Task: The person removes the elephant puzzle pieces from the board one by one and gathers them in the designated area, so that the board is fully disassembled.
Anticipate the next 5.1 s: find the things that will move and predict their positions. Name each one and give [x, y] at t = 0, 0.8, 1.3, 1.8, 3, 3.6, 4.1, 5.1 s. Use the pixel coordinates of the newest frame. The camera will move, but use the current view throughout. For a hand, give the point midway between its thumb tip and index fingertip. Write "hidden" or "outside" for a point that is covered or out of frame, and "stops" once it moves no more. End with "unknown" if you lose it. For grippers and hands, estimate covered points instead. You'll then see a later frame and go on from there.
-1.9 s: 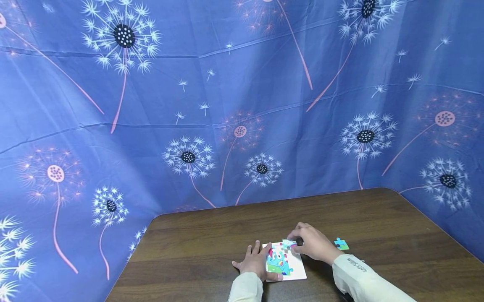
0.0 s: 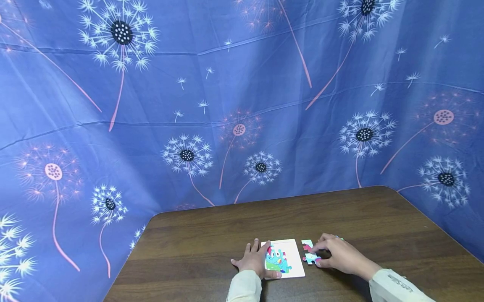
right hand: [319, 263] [320, 265] [312, 260] [302, 260] [289, 261] [288, 263] [288, 263] [289, 259]

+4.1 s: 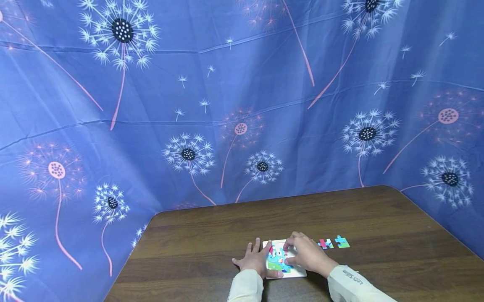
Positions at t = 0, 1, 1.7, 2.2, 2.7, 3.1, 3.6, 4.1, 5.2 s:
blue puzzle piece with elephant eyes: [281, 254] [283, 253] [290, 251] [301, 250] [310, 247] [319, 249] [330, 255] [334, 259] [333, 258]
right hand: [290, 262] [291, 259] [298, 257] [307, 255] [318, 255] [327, 255] [338, 259] [343, 263] [344, 262]

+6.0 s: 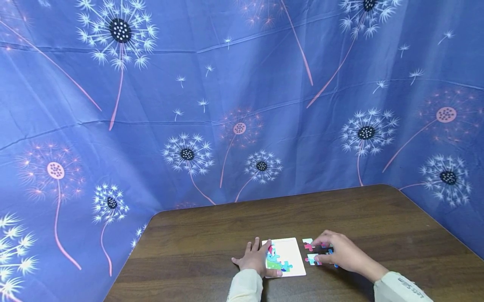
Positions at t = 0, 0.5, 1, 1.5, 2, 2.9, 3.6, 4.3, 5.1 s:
blue and green puzzle piece with dark blue spot: [285, 267] [285, 267] [285, 267] [285, 267] [285, 267] [285, 264] [288, 262] [288, 262] [293, 259]
right hand: [318, 257] [305, 259] [295, 267] [292, 271] [292, 272] [294, 269] [295, 268] [295, 268] [299, 263]

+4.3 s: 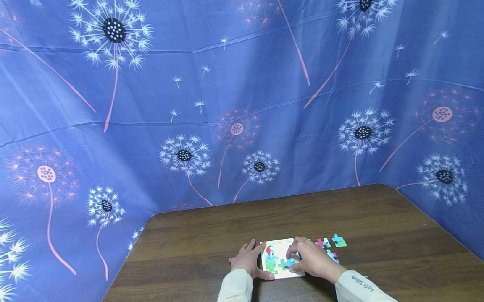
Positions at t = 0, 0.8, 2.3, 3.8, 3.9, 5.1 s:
blue and green puzzle piece with dark blue spot: [287, 263] [291, 260] [333, 254] [347, 257] stops
right hand: [293, 270] [298, 264] [342, 258] [355, 258] [352, 257] [306, 252]

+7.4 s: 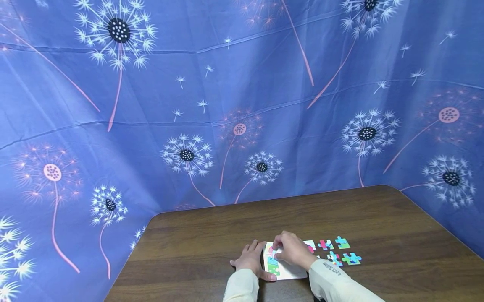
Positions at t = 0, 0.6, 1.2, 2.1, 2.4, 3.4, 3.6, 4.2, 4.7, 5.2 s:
white puzzle piece with red and yellow ball: [271, 251] [274, 251] [276, 251] [287, 252] [294, 253] [313, 262] [316, 264] [320, 276] stops
right hand: [280, 257] [282, 255] [285, 254] [294, 256] [299, 257] [320, 266] [324, 269] [329, 281] [330, 285] [323, 272]

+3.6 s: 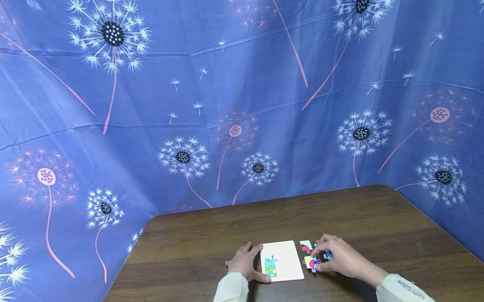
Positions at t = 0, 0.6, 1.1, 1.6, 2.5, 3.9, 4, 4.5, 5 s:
white puzzle piece with red and yellow ball: [312, 263] [315, 275] stops
right hand: [319, 268] [325, 280] [325, 284] [319, 272] [290, 261] [277, 264] [278, 263] [277, 259] [283, 255]

